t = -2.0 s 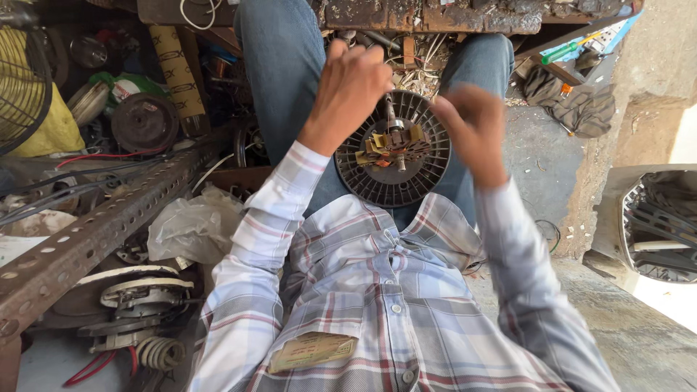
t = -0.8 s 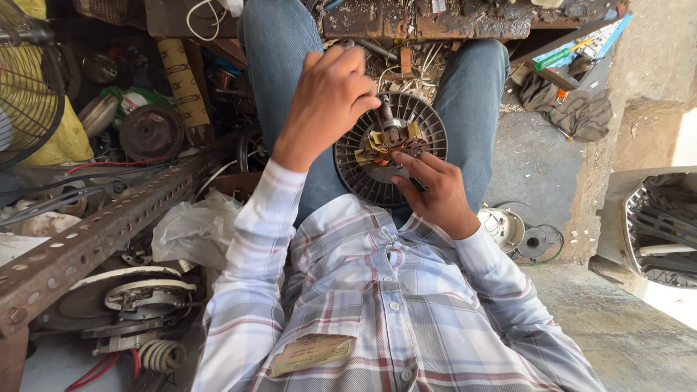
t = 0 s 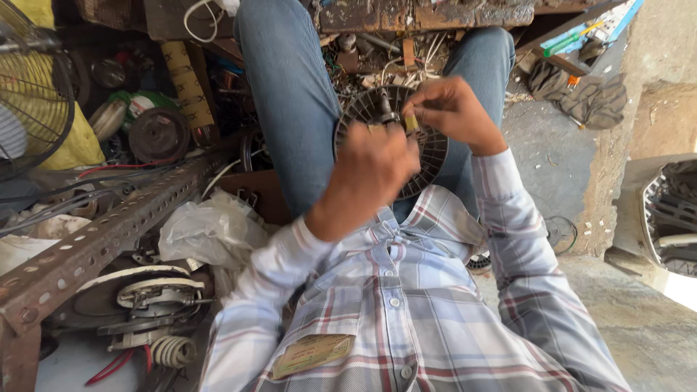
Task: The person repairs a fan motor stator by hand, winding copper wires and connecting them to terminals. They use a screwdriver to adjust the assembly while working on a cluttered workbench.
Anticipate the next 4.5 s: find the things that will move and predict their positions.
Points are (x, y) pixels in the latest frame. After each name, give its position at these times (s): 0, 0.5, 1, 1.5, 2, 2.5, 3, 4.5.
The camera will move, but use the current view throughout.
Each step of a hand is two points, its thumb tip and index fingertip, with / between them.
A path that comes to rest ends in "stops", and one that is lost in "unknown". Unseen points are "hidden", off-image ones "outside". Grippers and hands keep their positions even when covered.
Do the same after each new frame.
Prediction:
thin copper wire: (409, 128) (393, 179) (385, 106) (392, 89) (407, 161) (374, 130) (398, 92) (395, 87)
left hand: (416, 155)/(403, 160) (386, 216)/(385, 206) (387, 90)/(368, 91) (393, 72)/(378, 78) (386, 205)/(400, 192) (377, 113)/(358, 116) (407, 50)/(401, 58) (404, 49)/(397, 49)
right hand: (410, 113)/(406, 109) (410, 148)/(413, 148) (402, 169)/(405, 153) (396, 95)/(394, 93) (421, 105)/(424, 100) (399, 175)/(396, 150) (394, 98)/(389, 92) (393, 95)/(393, 94)

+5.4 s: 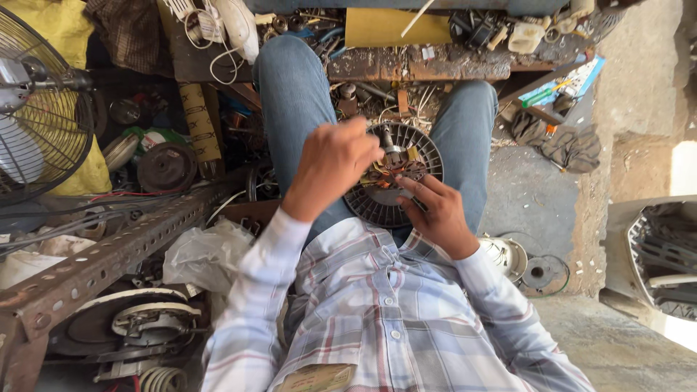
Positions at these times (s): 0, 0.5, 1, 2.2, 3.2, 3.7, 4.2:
thin copper wire: (383, 161) (379, 131) (406, 127) (412, 156) (379, 157) (392, 116) (405, 165)
left hand: (382, 155)/(368, 155) (379, 124)/(365, 122) (408, 114)/(397, 118) (412, 173)/(409, 167) (381, 146)/(362, 145) (401, 87)/(386, 89) (393, 198)/(398, 193)
right hand: (400, 200)/(398, 178) (400, 189)/(409, 187) (401, 131)/(397, 126) (414, 134)/(415, 129) (398, 202)/(399, 177) (391, 126)/(388, 124) (412, 135)/(408, 131)

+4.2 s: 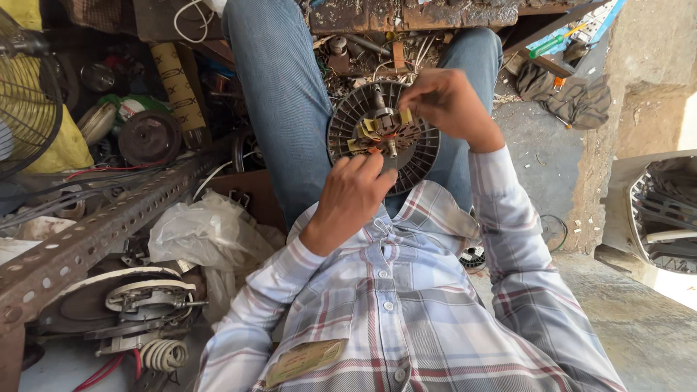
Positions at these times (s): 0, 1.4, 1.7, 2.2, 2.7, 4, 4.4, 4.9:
thin copper wire: (399, 142) (402, 96) (394, 155) (362, 133) (383, 82) (384, 89) (402, 120) (374, 156)
left hand: (386, 179)/(391, 173) (397, 109)/(389, 119) (388, 198)/(387, 191) (364, 117)/(347, 118) (390, 41)/(381, 48) (388, 74)/(374, 72) (397, 144)/(394, 149) (365, 164)/(358, 169)
right hand: (406, 107)/(401, 102) (397, 97)/(391, 90) (404, 100)/(403, 98) (390, 173)/(390, 154) (385, 90)/(379, 81) (406, 90)/(413, 93) (400, 111)/(394, 106) (392, 166)/(388, 150)

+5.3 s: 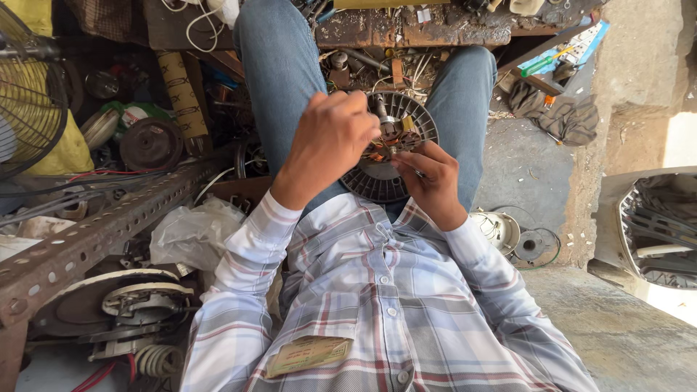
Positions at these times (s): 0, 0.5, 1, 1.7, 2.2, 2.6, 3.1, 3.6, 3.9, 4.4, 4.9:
thin copper wire: (380, 139) (376, 104) (394, 95) (404, 138) (382, 173) (379, 108) (397, 99) (390, 170) (380, 144) (378, 106) (410, 100)
left hand: (381, 132)/(368, 133) (376, 89)/(368, 87) (386, 68)/(379, 78) (410, 182)/(403, 166) (377, 188)/(359, 187) (381, 95)/(366, 93) (411, 78)/(390, 75) (378, 205)/(380, 195) (374, 143)/(357, 144) (378, 90)/(363, 90) (411, 106)/(396, 108)
right hand: (396, 161)/(396, 151) (404, 147)/(418, 145) (395, 105)/(391, 104) (400, 115)/(396, 111) (398, 172)/(393, 154) (398, 169)/(399, 153) (390, 104)/(388, 99) (420, 113)/(418, 114) (397, 174)/(396, 158) (394, 164)/(402, 152) (400, 106)/(393, 99)

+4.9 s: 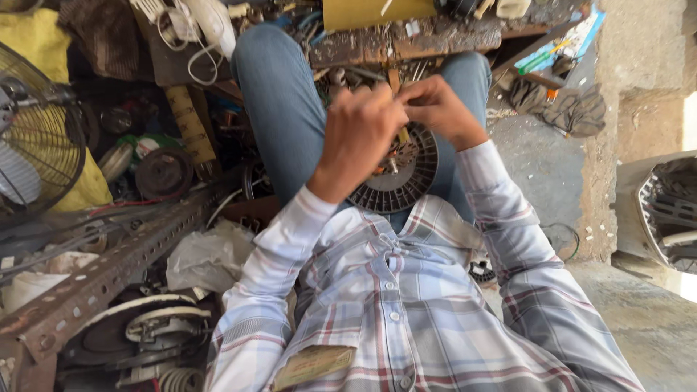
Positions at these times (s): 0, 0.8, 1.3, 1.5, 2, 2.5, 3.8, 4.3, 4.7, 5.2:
thin copper wire: (402, 111) (365, 140) (385, 96) (398, 107) (380, 180) (376, 106) (367, 111) (396, 105) (390, 143) (384, 119)
left hand: (402, 117)/(387, 121) (364, 128)/(349, 133) (386, 66)/(378, 73) (394, 112)/(387, 118) (374, 200)/(368, 201) (377, 94)/(366, 92) (371, 97)/(360, 99) (394, 118)/(385, 121) (391, 188)/(384, 184) (380, 128)/(378, 122)
right hand: (393, 117)/(386, 111) (389, 181)/(387, 160) (385, 100)/(381, 95) (394, 109)/(390, 104) (395, 171)/(388, 155) (410, 120)/(417, 125) (395, 165)/(402, 151) (394, 102)/(390, 98) (397, 112)/(393, 110) (395, 122)/(390, 107)

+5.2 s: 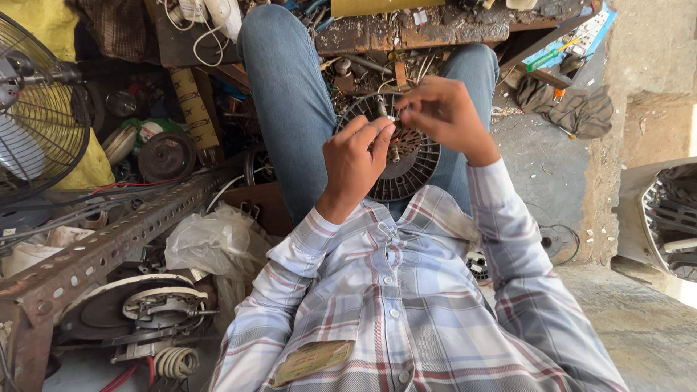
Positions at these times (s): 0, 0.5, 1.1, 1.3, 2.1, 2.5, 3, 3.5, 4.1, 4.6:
thin copper wire: (395, 118) (401, 125) (401, 163) (390, 177) (386, 101) (405, 124) (384, 165) (381, 94) (399, 149) (370, 138)
left hand: (392, 127)/(389, 120) (399, 151)/(397, 146) (392, 193)/(397, 186) (390, 206)/(388, 196) (389, 80)/(378, 84) (398, 136)/(390, 147) (379, 182)/(372, 183) (384, 76)/(372, 78) (400, 184)/(393, 188) (369, 129)/(359, 129)
right hand: (406, 121)/(402, 106) (402, 98)/(404, 96) (424, 129)/(420, 126) (406, 166)/(396, 153) (415, 95)/(419, 106) (407, 114)/(404, 111) (401, 162)/(394, 149) (407, 101)/(415, 102) (404, 112)/(398, 107) (390, 171)/(389, 153)

